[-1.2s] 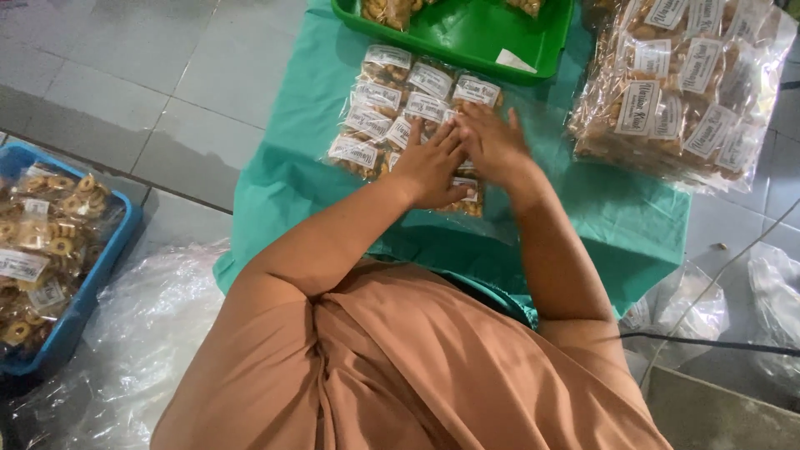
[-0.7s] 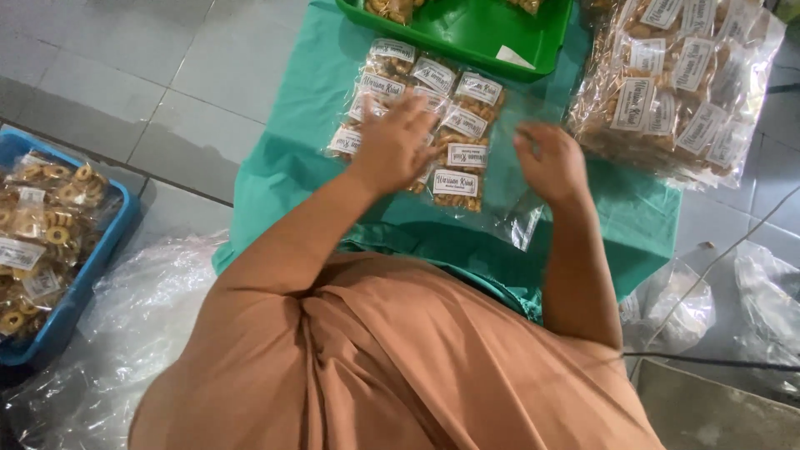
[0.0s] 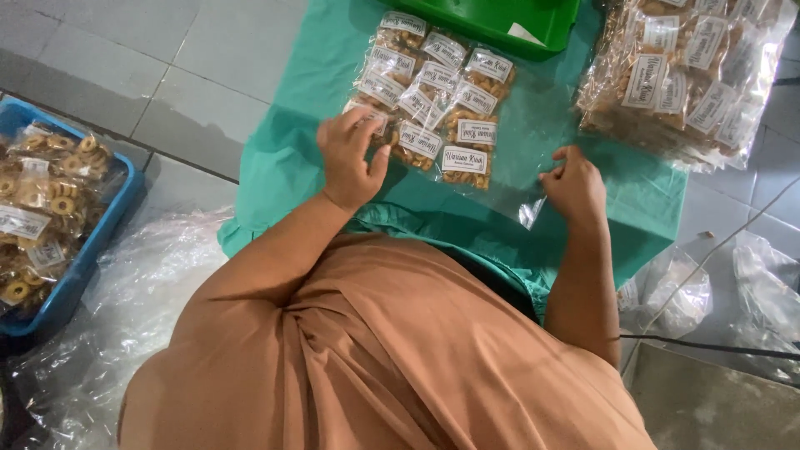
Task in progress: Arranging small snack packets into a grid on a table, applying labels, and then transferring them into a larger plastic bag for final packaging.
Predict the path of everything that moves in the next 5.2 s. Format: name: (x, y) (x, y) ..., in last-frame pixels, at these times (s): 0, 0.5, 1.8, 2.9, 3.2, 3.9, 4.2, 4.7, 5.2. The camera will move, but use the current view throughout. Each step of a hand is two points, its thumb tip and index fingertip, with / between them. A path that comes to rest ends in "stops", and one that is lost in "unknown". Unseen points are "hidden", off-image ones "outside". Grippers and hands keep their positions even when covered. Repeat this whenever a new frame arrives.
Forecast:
clear plastic bag of labeled snack packets: (431, 103) (423, 98) (396, 96) (450, 122) (452, 125) (462, 110) (456, 123) (455, 120) (455, 111)
left hand: (386, 142)/(384, 123) (399, 147)/(406, 157) (404, 163)/(405, 174) (384, 178)/(379, 176) (384, 184)/(384, 179) (383, 136)/(393, 144) (368, 172)/(380, 168) (384, 129)/(378, 142) (401, 135)/(389, 116)
right hand: (545, 175)/(555, 163) (442, 169)/(434, 165) (510, 123)/(509, 116) (508, 210)/(507, 200) (508, 213)/(510, 204) (545, 178)/(542, 177) (516, 213)/(504, 211) (534, 180)/(522, 180) (527, 159)/(540, 147)

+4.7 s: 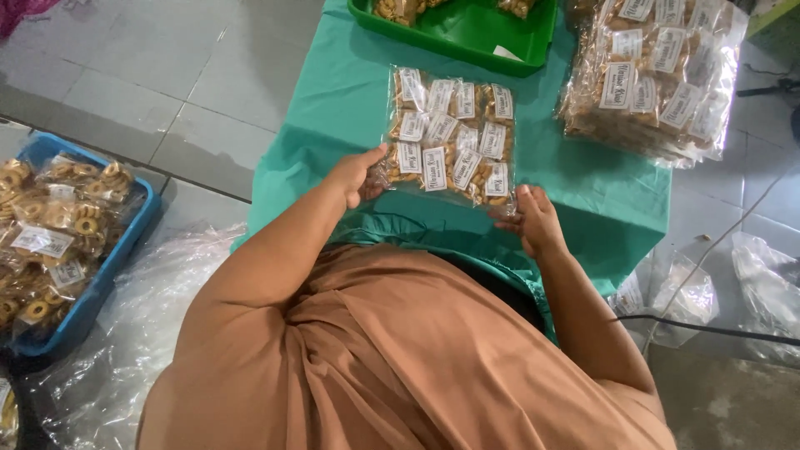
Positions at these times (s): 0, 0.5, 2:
clear plastic bag of labeled snack packets: (450, 135) (449, 125) (594, 74)
left hand: (385, 146)/(380, 159) (401, 149)/(389, 133) (519, 84)/(504, 75)
right hand: (526, 184)/(516, 187) (518, 166)/(530, 154) (687, 120)/(682, 115)

